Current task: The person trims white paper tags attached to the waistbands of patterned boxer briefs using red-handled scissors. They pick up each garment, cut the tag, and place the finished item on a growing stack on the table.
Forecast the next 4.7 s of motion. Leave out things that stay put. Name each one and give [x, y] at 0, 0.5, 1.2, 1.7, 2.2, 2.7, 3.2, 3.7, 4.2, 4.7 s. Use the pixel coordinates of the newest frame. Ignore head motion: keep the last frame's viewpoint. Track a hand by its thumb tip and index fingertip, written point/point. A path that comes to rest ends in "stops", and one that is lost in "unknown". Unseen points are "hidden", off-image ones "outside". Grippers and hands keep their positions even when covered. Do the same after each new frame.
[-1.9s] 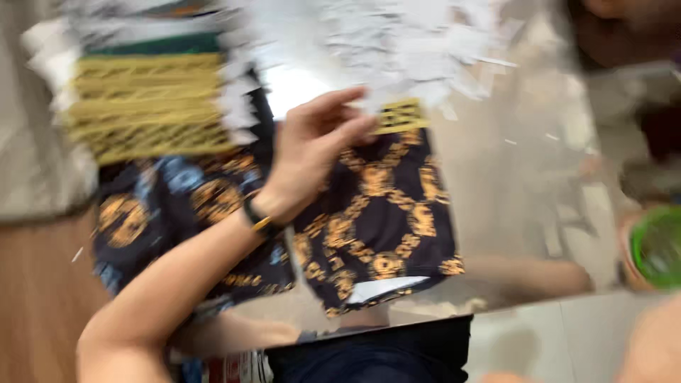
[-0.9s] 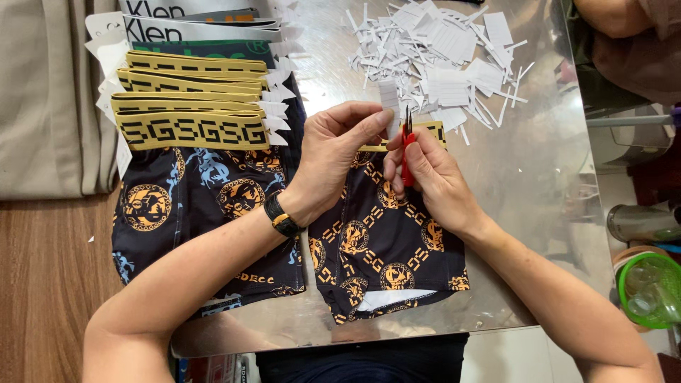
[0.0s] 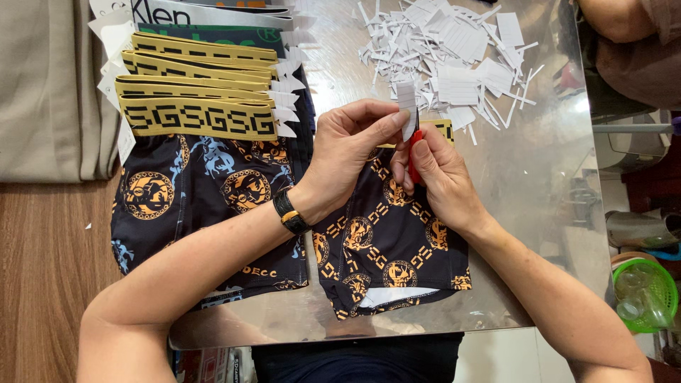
red-handled thread snips: [415, 147] [415, 146] [419, 144] [423, 143] [425, 140] [466, 119] [428, 141] [422, 145] [430, 143] [427, 147]
notched white paper tag: [406, 106] [405, 108] [408, 115] [413, 122] [414, 125] [409, 137] [394, 114] stops
left hand: [396, 119]/[404, 114] [394, 120]/[402, 115] [398, 126]/[405, 123] [402, 132]/[411, 133] [407, 135]/[415, 139] [410, 143]/[411, 144] [391, 118]/[396, 116] [393, 120]/[399, 116] [392, 119]/[396, 117] [393, 123]/[393, 123]
right hand: [424, 141]/[397, 149] [423, 141]/[399, 154] [426, 138]/[403, 152] [430, 137]/[404, 147] [431, 131]/[405, 144] [439, 131]/[437, 135] [442, 131]/[410, 144] [432, 138]/[400, 143] [441, 134]/[414, 150] [439, 139]/[413, 158]

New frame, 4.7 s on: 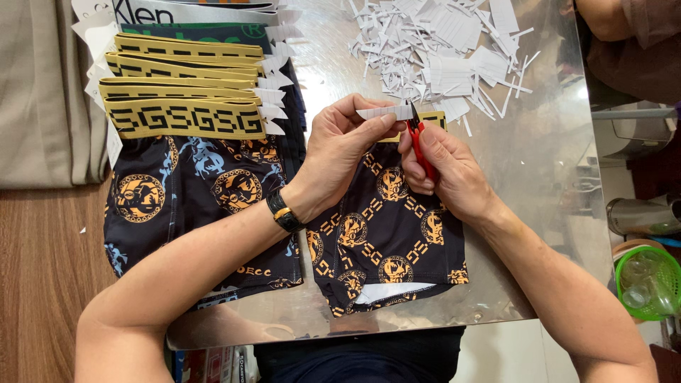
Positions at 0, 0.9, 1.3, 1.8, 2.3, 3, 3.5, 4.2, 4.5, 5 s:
red-handled thread snips: [420, 140] [419, 135] [421, 136] [461, 112] [454, 126] [455, 124] [414, 136] [413, 137] [427, 143] [423, 145]
notched white paper tag: [385, 112] [385, 110] [389, 121] [372, 103] [390, 122] [416, 137] [393, 93] [396, 99] [394, 100] [404, 119]
left hand: [384, 117]/[385, 117] [383, 116]/[383, 116] [389, 125]/[390, 122] [374, 108]/[371, 114] [394, 130]/[395, 125] [403, 147]/[409, 141] [381, 108]/[389, 102] [385, 113]/[394, 109] [384, 110]/[390, 110] [392, 124]/[398, 126]
right hand: [432, 132]/[406, 152] [429, 136]/[414, 160] [432, 138]/[415, 162] [470, 99]/[445, 117] [472, 102]/[437, 129] [431, 126]/[431, 130] [424, 139]/[404, 146] [421, 139]/[400, 147] [435, 136]/[411, 153] [435, 143]/[418, 162]

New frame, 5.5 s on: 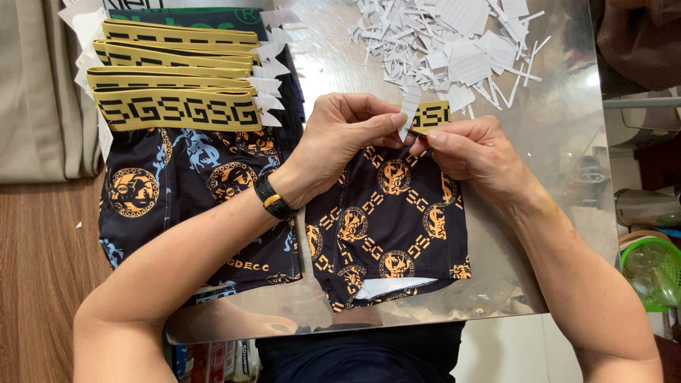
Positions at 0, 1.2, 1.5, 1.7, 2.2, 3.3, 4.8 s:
red-handled thread snips: [427, 136] [419, 121] [419, 122] [436, 121] [431, 131] [445, 125] [421, 122]
notched white paper tag: [409, 111] [402, 94] [402, 94] [401, 94] [406, 112] [402, 99] [402, 105]
left hand: [395, 116]/[402, 117] [390, 104]/[401, 101] [391, 104]/[400, 102] [390, 101]/[394, 102] [395, 116]/[400, 119] [391, 109]/[396, 107] [391, 107]/[399, 101]
right hand: [436, 136]/[421, 154] [432, 122]/[408, 131] [430, 122]/[408, 132] [450, 119]/[421, 136] [444, 128]/[424, 149] [451, 118]/[426, 130] [430, 124]/[409, 132]

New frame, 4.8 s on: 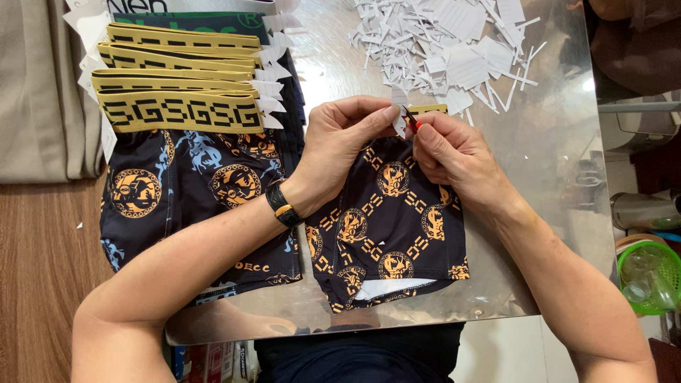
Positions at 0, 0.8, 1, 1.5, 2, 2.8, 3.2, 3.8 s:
red-handled thread snips: [418, 127] [429, 139] [429, 139] [442, 138] [462, 125] [497, 103] stops
notched white paper tag: [399, 111] [403, 131] [404, 133] [404, 130] [412, 110] [423, 125] [410, 137] [459, 118]
left hand: [389, 112]/[396, 107] [395, 125]/[399, 126] [397, 129]/[401, 130] [396, 125]/[403, 124] [403, 117]/[406, 113] [408, 129]/[411, 125] [401, 139]/[402, 124] [384, 146]/[392, 111]
right hand: [427, 128]/[407, 137] [442, 136]/[424, 157] [441, 139]/[424, 159] [450, 129]/[438, 151] [448, 103]/[452, 89] [437, 125]/[437, 122] [428, 139]/[429, 133] [480, 112]/[477, 107]

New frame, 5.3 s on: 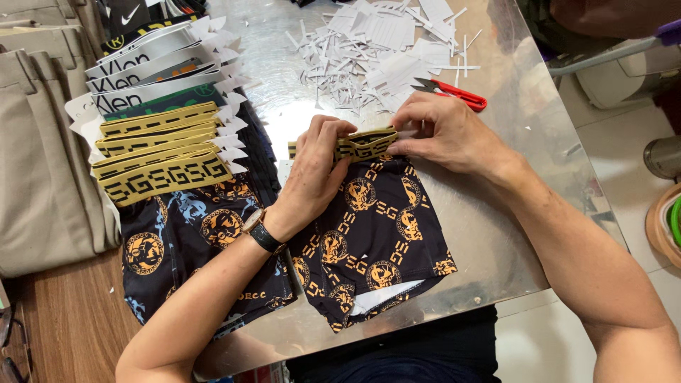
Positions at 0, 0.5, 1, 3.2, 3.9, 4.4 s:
black boxer briefs with gold lattice pattern: [370, 226] [401, 202] [177, 294] [182, 253] stops
black boxer briefs with blue dragons: [197, 240] [197, 240] [197, 240] hidden [368, 253] [364, 248]
left hand: [346, 160]/[352, 128] [348, 169]/[338, 151] [57, 247]/[33, 215] [261, 225]/[152, 125] [338, 218]/[329, 171] [360, 249]/[357, 191]
right hand: [391, 153]/[394, 131] [466, 147]/[471, 131] [270, 183]/[276, 174] unknown

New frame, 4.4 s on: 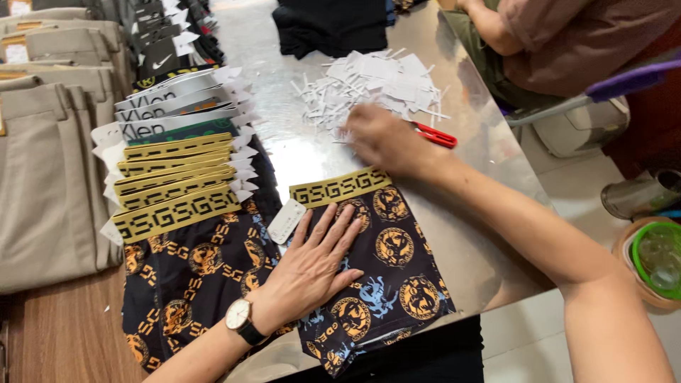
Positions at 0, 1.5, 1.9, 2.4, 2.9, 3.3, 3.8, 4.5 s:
rectangular white paper slip: hidden [379, 48] [401, 53] [347, 168] [352, 188] [351, 192] [351, 192] [353, 182]
left hand: [360, 274]/[358, 218] [366, 271]/[361, 214] [366, 270]/[360, 212] [352, 185]/[341, 162] [342, 196]/[352, 176] [342, 201]/[352, 180] [344, 202]/[348, 179] [342, 188]/[346, 177]
right hand: [352, 142]/[343, 129] [373, 33]/[379, 45] [387, 23]/[395, 52] [360, 167]/[353, 161] [358, 181]/[351, 178] [358, 196]/[351, 184] [362, 187]/[353, 184] [368, 182]/[359, 177]

